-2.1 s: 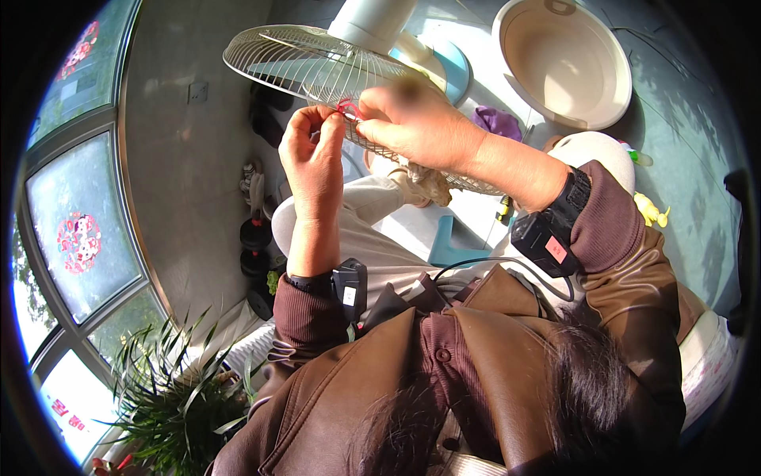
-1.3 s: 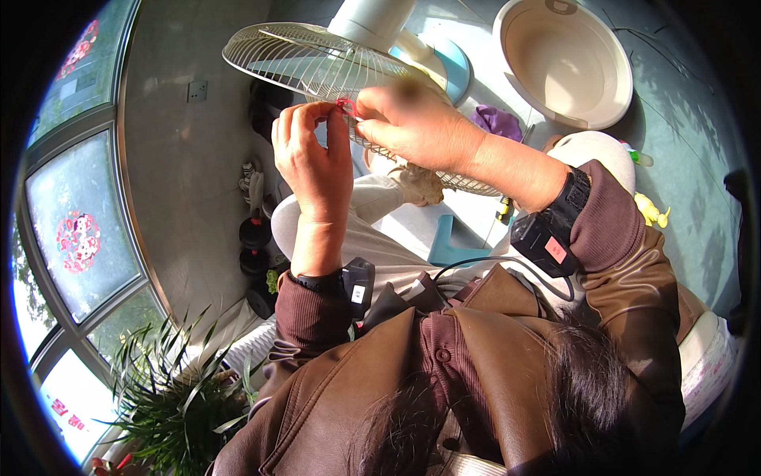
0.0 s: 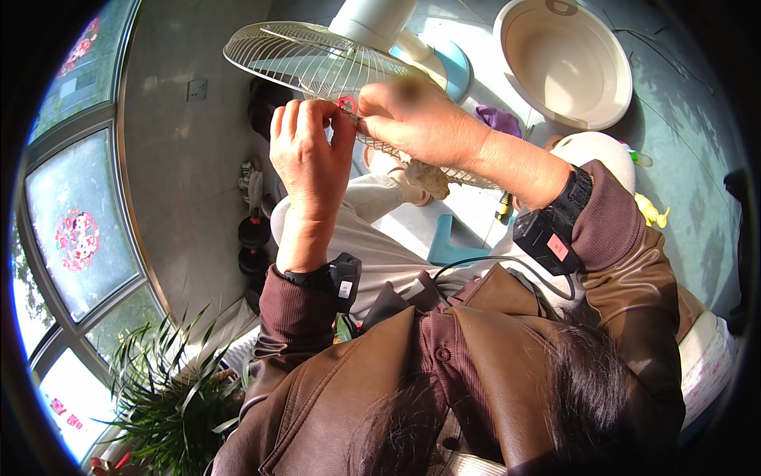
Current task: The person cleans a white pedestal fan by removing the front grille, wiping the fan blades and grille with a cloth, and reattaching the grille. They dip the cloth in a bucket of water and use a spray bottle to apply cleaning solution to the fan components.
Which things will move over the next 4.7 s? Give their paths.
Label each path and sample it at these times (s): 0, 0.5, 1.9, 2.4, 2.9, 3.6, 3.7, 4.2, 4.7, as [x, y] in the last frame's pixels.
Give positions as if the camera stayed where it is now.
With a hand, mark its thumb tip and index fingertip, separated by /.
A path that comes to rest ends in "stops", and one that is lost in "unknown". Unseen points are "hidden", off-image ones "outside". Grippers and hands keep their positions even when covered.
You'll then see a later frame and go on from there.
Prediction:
front fan grille with yellow badge: [398, 148] [393, 148] [387, 139] [369, 132] [389, 140] [388, 157] [390, 163] [386, 142] [382, 151]
grey-beige rag: [427, 180] [425, 180] [442, 168] [430, 166] [443, 160] [449, 173] [449, 179] [439, 163] [435, 172]
left hand: [339, 112]/[332, 113] [331, 119]/[328, 119] [336, 119]/[328, 113] [343, 140]/[333, 138] [343, 125]/[338, 118] [335, 98]/[345, 104] [335, 97]/[345, 104] [351, 120]/[345, 117] [347, 132]/[340, 127]
right hand: [360, 125]/[368, 114] [357, 129]/[368, 120] [372, 121]/[381, 114] [367, 124]/[374, 120] [371, 118]/[380, 114] [362, 127]/[379, 120] stops

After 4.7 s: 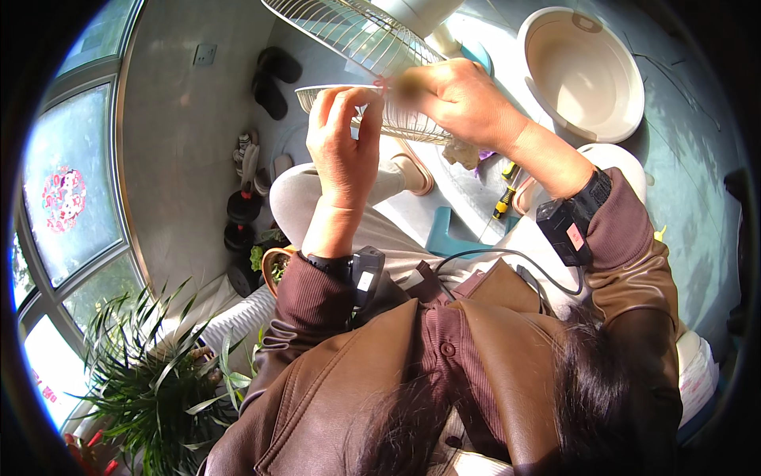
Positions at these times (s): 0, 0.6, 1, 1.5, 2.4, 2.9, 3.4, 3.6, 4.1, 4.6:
front fan grille with yellow badge: [410, 125] [417, 122] [431, 122] [430, 120] [420, 122] [416, 119] [410, 118] [412, 121] [440, 151] [402, 110]
grey-beige rag: [461, 154] [479, 137] [492, 125] [488, 128] [459, 151] [451, 150] [450, 152] [451, 151] [449, 155] [446, 146]
left hand: [376, 101]/[370, 95] [372, 93]/[380, 88] [383, 85]/[394, 85] [381, 78]/[392, 76] [383, 92]/[376, 86] [370, 91]/[362, 88] [367, 89]/[361, 86] [375, 96]/[370, 92] [367, 84]/[365, 83] [362, 80]/[370, 87]
right hand: [400, 96]/[413, 96] [411, 89]/[426, 86] [426, 75]/[439, 70] [425, 76]/[436, 74] [403, 90]/[417, 93] [393, 91]/[405, 89] [391, 90]/[406, 91] [395, 94]/[407, 91] [401, 99]/[406, 95] [404, 100]/[410, 93]

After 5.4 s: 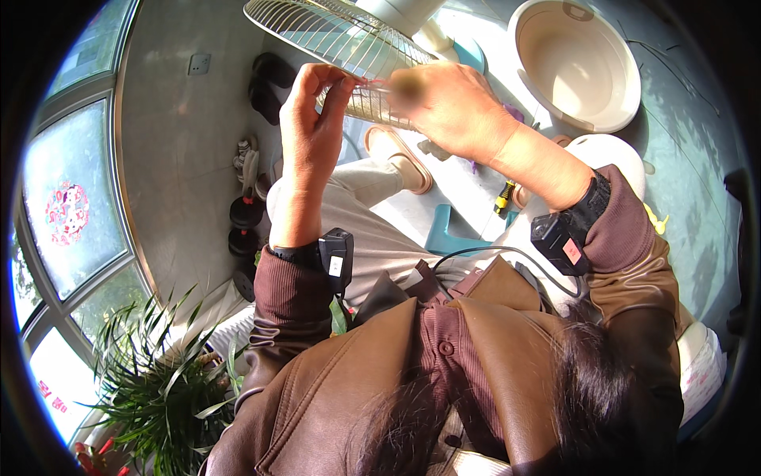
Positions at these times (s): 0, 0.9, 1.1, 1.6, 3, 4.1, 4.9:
front fan grille with yellow badge: [392, 114] [422, 142] [419, 139] [407, 132] [464, 215] [732, 173] [669, 175]
red string tie: [366, 83] hidden hidden hidden [336, 68] [322, 71] [330, 77]
grey-beige rag: [438, 150] [466, 166] [469, 165] [462, 155] [613, 243] [721, 186] [651, 215]
left hand: [348, 81]/[348, 76] [362, 70]/[377, 81] [363, 69]/[377, 80] [360, 72]/[372, 81] [320, 87]/[334, 96] [311, 91]/[323, 102] [335, 82]/[342, 89]
right hand: [395, 98]/[399, 93] [381, 100]/[402, 93] [384, 99]/[408, 94] [385, 98]/[395, 92] [619, 142]/[659, 154] unknown

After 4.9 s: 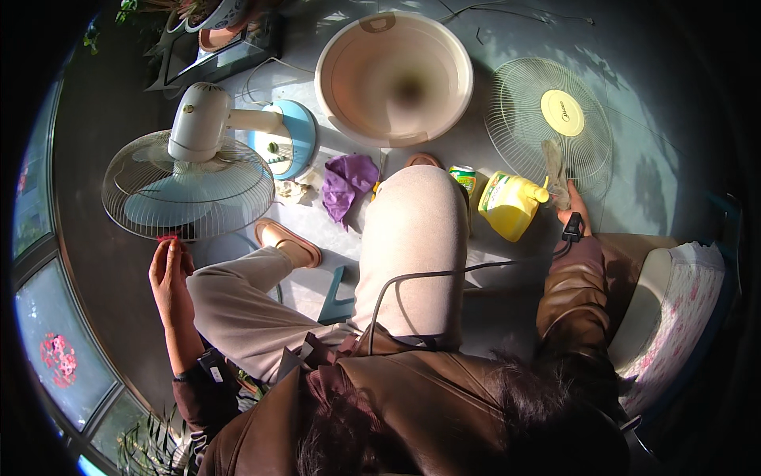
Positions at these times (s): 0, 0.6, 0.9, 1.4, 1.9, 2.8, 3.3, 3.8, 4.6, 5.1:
front fan grille with yellow badge: [549, 125] [469, 134] stops
red string tie: [169, 239] [204, 203] [216, 185] [244, 145] [252, 147] [244, 153] [245, 142] [247, 157] hidden hidden
grey-beige rag: [555, 173] [568, 125] [391, 141] [250, 223] [251, 217] [195, 227] [204, 225] [197, 234] [202, 238] [181, 224]
left hand: [172, 242]/[181, 242] [185, 250]/[197, 253] [171, 258]/[184, 257] [177, 221]/[178, 202] [177, 215]/[181, 206] [166, 219]/[171, 211] [176, 220]/[176, 209] [173, 223]/[176, 214] stops
right hand: [568, 183]/[560, 181] [588, 118]/[580, 111] [403, 88]/[394, 89] [237, 228]/[245, 206] [241, 219]/[244, 207] [180, 222]/[180, 214] [176, 198]/[179, 192] [177, 215]/[181, 208] [175, 214]/[176, 209] [172, 219]/[167, 218]

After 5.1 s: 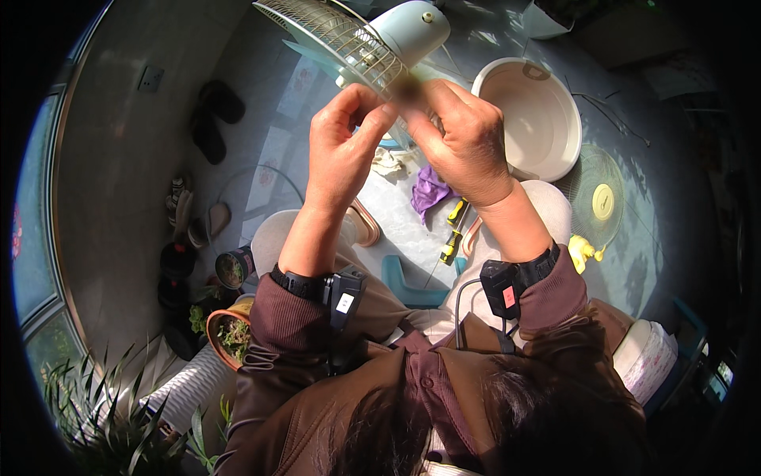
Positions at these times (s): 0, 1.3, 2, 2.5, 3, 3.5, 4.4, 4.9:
red string tie: hidden hidden [464, 84] [434, 157] [411, 210] stops
grey-beige rag: [436, 125] hidden [486, 133] [495, 225] [496, 218] [423, 196] hidden hidden
white rag: [388, 162] [388, 162] [388, 162] [388, 162] [388, 162] [388, 162] [413, 187] [426, 187]
left hand: [393, 109]/[389, 113] [395, 111]/[391, 113] [383, 105]/[381, 108] [359, 102]/[365, 107] [315, 164]/[332, 166] [276, 97]/[292, 94] [270, 98]/[290, 93] [283, 146]/[297, 143]
right hand: [415, 109]/[418, 103] [416, 101]/[425, 95] [500, 81]/[494, 75] [479, 194]/[475, 173] [481, 183]/[481, 172] [425, 186]/[419, 179] [424, 185]/[422, 177] [430, 177]/[427, 171]

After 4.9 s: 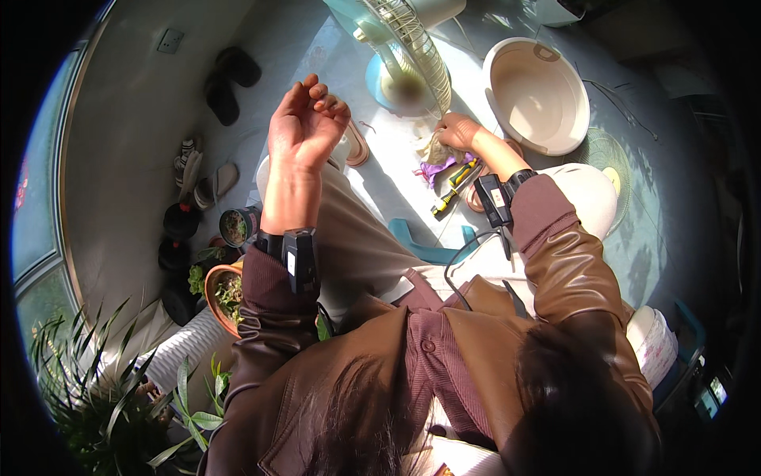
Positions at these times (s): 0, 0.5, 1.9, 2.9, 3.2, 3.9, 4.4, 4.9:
white and blue pedestal fan: [410, 24] [410, 24] [431, 2] [415, 51] [408, 55] [412, 54] [410, 62] [388, 68]
white rag: [436, 148] [463, 135] [409, 52] [367, 61] [331, 61] [354, 88] [602, 109] [535, 114]
left hand: [301, 84]/[315, 81] [406, 124]/[403, 123] [349, 28]/[354, 41] [318, 135]/[327, 142] [323, 137]/[331, 145] [324, 135]/[334, 144] [314, 143]/[322, 147] [299, 165]/[303, 176]
right hand: [440, 139]/[437, 134] [475, 130]/[468, 121] [416, 59]/[411, 54] [383, 63]/[382, 52] [344, 66]/[354, 56] [375, 89]/[376, 76] [594, 99]/[588, 92] [529, 120]/[531, 117]

